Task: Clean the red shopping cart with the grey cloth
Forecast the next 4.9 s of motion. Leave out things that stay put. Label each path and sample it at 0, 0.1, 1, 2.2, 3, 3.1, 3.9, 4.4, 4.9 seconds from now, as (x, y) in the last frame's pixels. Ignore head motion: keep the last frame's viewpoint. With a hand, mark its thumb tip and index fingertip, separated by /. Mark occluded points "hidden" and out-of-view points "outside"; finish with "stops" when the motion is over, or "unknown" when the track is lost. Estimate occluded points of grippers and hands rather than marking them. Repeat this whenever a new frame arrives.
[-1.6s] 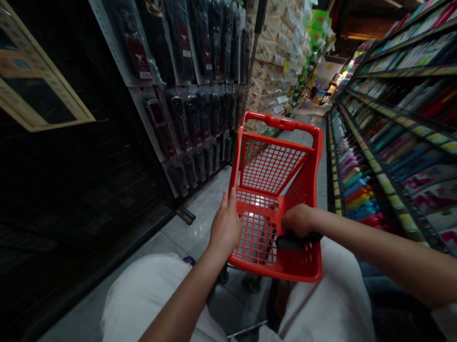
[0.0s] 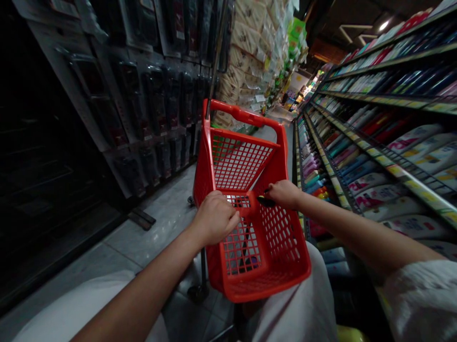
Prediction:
grey cloth: (266, 200) (267, 219) (260, 170) hidden (269, 160) (268, 163) (269, 178) (267, 163) (276, 221)
left hand: (238, 212)/(229, 223) (239, 214)/(230, 222) (235, 215)/(232, 222) (234, 215)/(235, 218) (227, 214)/(229, 219) (226, 214)/(227, 219) (223, 221)/(230, 224) (222, 216)/(227, 223) (225, 217)/(230, 221)
right hand: (273, 197)/(271, 201) (272, 217)/(272, 222) (267, 169)/(267, 171) unknown

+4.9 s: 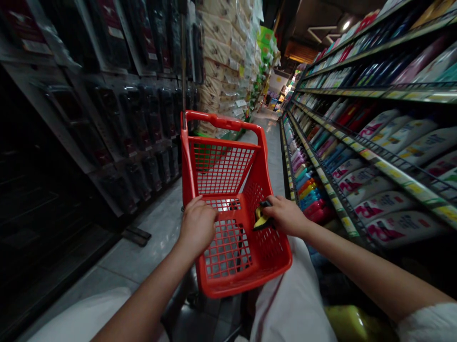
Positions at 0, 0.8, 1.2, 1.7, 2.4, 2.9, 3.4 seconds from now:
grey cloth: (263, 217) (255, 173) (252, 186) (248, 185) (253, 186) (266, 243) (256, 204)
right hand: (270, 218)/(265, 215) (247, 177)/(249, 175) (246, 192)/(244, 192) (244, 196)/(241, 194) (253, 184)/(253, 184) (265, 262)/(259, 260) (250, 208)/(251, 209)

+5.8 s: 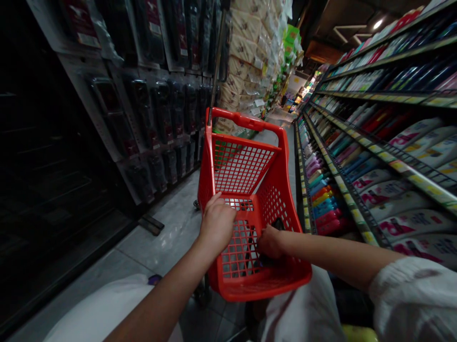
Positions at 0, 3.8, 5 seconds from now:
grey cloth: (270, 242) (225, 257) hidden
left hand: (230, 214)/(234, 224) (227, 214)/(234, 216) (227, 212)/(234, 213)
right hand: (272, 262)/(266, 263) (225, 253)/(214, 234) unknown

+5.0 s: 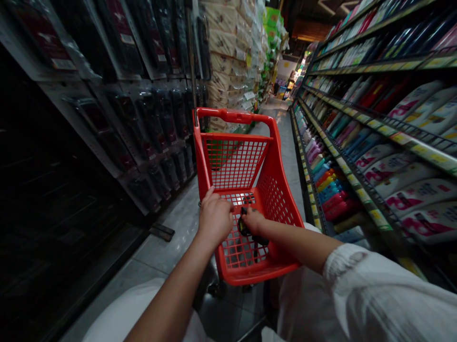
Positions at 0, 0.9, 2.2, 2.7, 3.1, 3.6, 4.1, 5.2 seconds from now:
grey cloth: hidden (240, 225) (234, 245) (254, 248) (271, 251) (286, 244) (266, 210) (275, 171)
left hand: (228, 211)/(235, 211) (227, 210)/(234, 212) (226, 210)/(234, 211) (226, 211)/(235, 213) (222, 208)/(229, 209) (215, 208)/(226, 207) (203, 203)/(203, 179) (203, 194)/(215, 184)

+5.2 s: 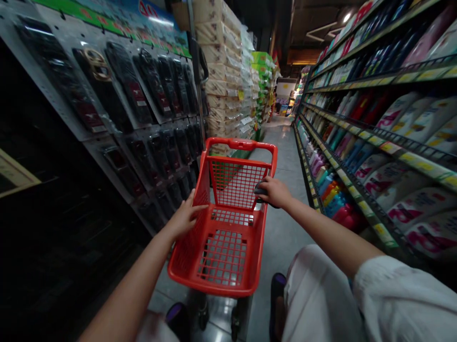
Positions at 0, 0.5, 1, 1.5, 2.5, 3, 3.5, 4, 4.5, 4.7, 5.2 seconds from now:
red shopping cart: (227, 217) (229, 206) (231, 206) (224, 215) (218, 212) (217, 215) (218, 213) (220, 208) (218, 205) (219, 205) (224, 202)
grey cloth: (261, 191) (251, 201) (295, 164) (285, 178) (307, 143) (286, 166) (277, 189) (284, 165) (283, 183) (287, 163) (284, 165)
left hand: (196, 216)/(207, 206) (248, 224)/(246, 227) (232, 229)/(230, 236) (216, 245)/(214, 252) (256, 205)/(251, 213) (258, 205)/(252, 213) (259, 203)/(254, 210) (258, 200)/(253, 206) (254, 195)/(248, 202) (255, 196)/(249, 203) (259, 198)/(254, 205)
right hand: (257, 195)/(259, 191) (246, 205)/(250, 200) (291, 167)/(291, 163) (280, 179)/(282, 176) (301, 138)/(304, 139) (283, 160)/(280, 156) (273, 193)/(279, 187) (284, 153)/(281, 156) (284, 186)/(287, 171) (288, 167)/(290, 154) (289, 161)/(290, 154)

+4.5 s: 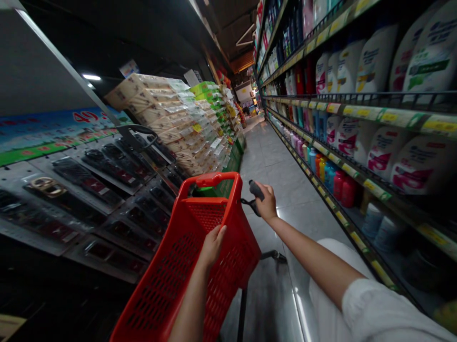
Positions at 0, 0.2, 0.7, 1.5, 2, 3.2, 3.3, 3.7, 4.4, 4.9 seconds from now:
red shopping cart: (196, 256) (197, 256) (201, 250) (203, 253) stops
grey cloth: (256, 195) (252, 174) (249, 178) (244, 203) (248, 183) (244, 201) (241, 209) (238, 206) (234, 210) (228, 237)
left hand: (228, 226)/(230, 233) (229, 227)/(231, 233) (233, 226)/(237, 232) (231, 223)/(232, 234) (232, 222)/(232, 235) (231, 214)/(232, 227) (232, 213)/(234, 224) (232, 211)/(239, 216) (223, 230)/(233, 228) (215, 225)/(233, 230)
right hand: (259, 197)/(254, 182) (254, 177)/(250, 164) (249, 174)/(250, 165) (245, 203)/(246, 191) (247, 181)/(246, 170) (245, 201)/(241, 189) (242, 210)/(237, 198) (241, 210)/(230, 203) (240, 216)/(226, 212) (236, 240)/(220, 238)

